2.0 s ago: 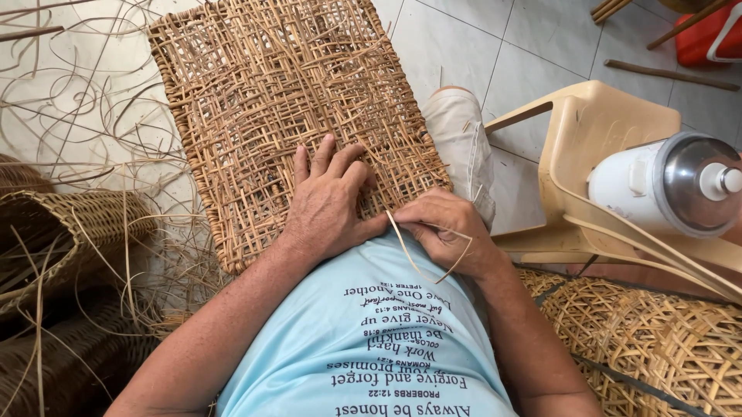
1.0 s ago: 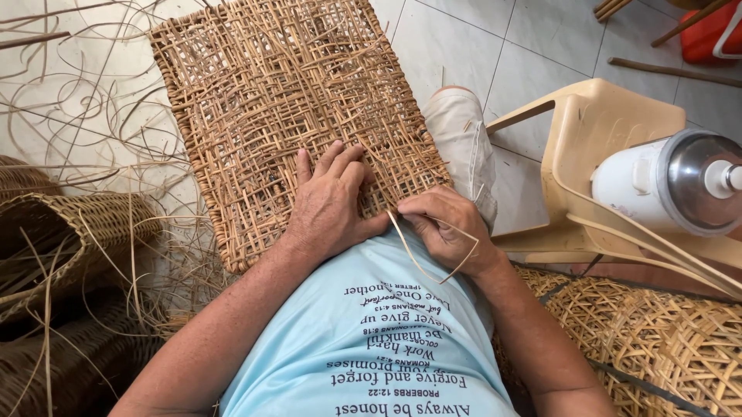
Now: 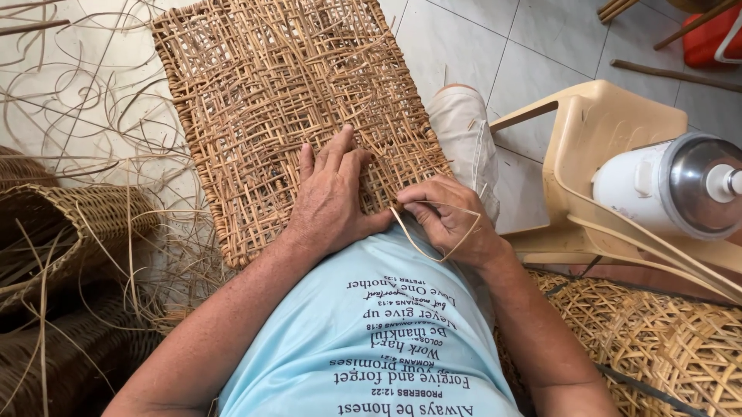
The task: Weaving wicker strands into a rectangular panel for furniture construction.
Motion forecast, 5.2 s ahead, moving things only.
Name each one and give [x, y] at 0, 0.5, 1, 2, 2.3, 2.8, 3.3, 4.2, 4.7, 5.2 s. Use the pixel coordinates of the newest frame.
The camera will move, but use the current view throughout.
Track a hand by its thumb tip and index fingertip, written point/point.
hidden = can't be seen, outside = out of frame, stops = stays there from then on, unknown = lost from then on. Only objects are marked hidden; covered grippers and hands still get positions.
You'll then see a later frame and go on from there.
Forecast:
thin pale wicker strand: [441, 261] [447, 250] [445, 244] [447, 251] [453, 223] [437, 173] [410, 226] [437, 300] [430, 300] [431, 296]
left hand: [392, 218]/[368, 157] [393, 217]/[369, 172] [393, 216]/[370, 176] [395, 215]/[376, 179] [395, 215]/[377, 180] [398, 215]/[380, 184] [397, 214]/[381, 196] stops
right hand: [405, 201]/[399, 201] [408, 199]/[402, 198] [404, 196]/[399, 196] [410, 203]/[405, 204] [415, 197]/[406, 198] [411, 190]/[404, 195] [406, 205]/[401, 206] [407, 222]/[398, 221] [407, 221]/[399, 223] [405, 218]/[395, 217]

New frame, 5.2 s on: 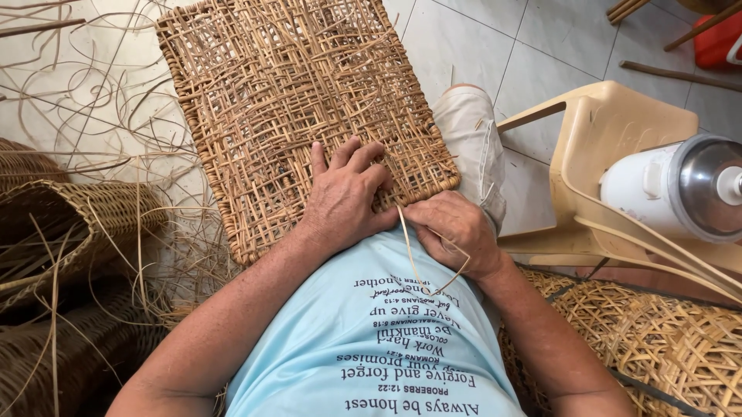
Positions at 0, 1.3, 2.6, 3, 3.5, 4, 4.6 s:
rectangular woven wicker panel: [305, 111] [305, 112] [304, 112] [304, 112] [298, 112] [293, 114] [290, 107]
thin pale wicker strand: [435, 294] [440, 293] [439, 295] [433, 292] [434, 286] [441, 279] [415, 239]
left hand: [398, 212]/[382, 191] [397, 213]/[383, 186] [399, 213]/[382, 186] [400, 210]/[378, 185] [399, 207]/[381, 179] [395, 205]/[375, 174] [396, 206]/[372, 166]
right hand: [409, 217]/[399, 215] [400, 210]/[396, 208] [407, 212]/[400, 213] [407, 207]/[397, 210] [411, 200]/[398, 205] [402, 193]/[395, 199] [391, 193]/[379, 184]

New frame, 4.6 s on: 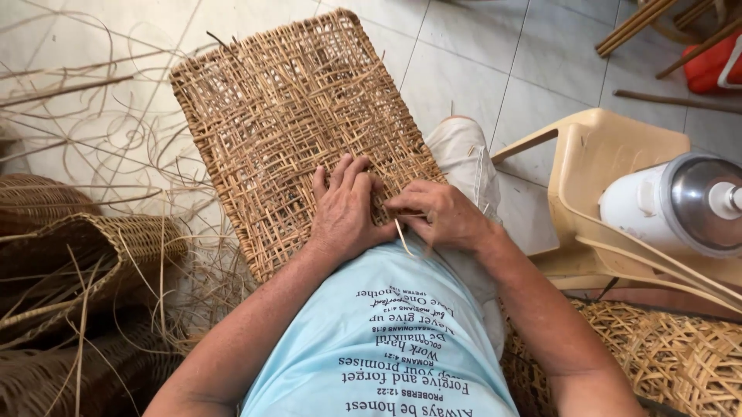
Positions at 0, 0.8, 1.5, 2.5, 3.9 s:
rectangular woven wicker panel: [305, 141] [317, 135] [360, 134] [348, 133] [347, 133]
thin pale wicker strand: [417, 255] [408, 266] [401, 250] [403, 252] [407, 187]
left hand: [400, 227]/[377, 191] [407, 240]/[382, 198] [412, 257]/[401, 200] [411, 250]/[395, 192] [403, 252]/[396, 189]
right hand: [394, 214]/[384, 206] [411, 141]/[417, 131] [454, 178]/[475, 153] [400, 221]/[404, 209] [416, 205]/[412, 206]

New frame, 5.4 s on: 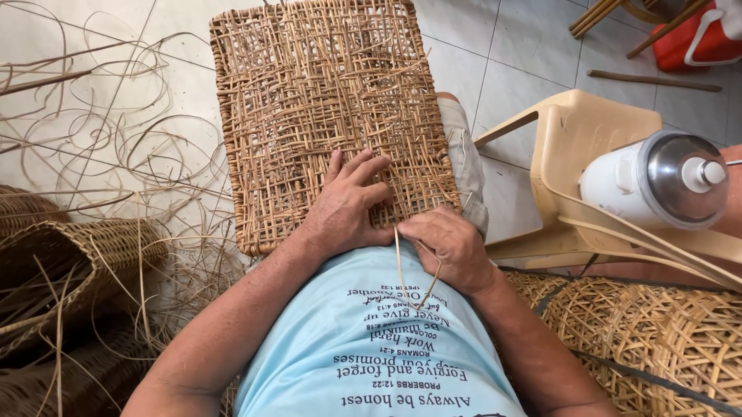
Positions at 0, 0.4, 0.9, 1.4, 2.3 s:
right hand: [403, 230]/[394, 231] [406, 237]/[399, 238] [404, 235]/[397, 237] [407, 251]/[399, 248] [408, 240]/[402, 238]

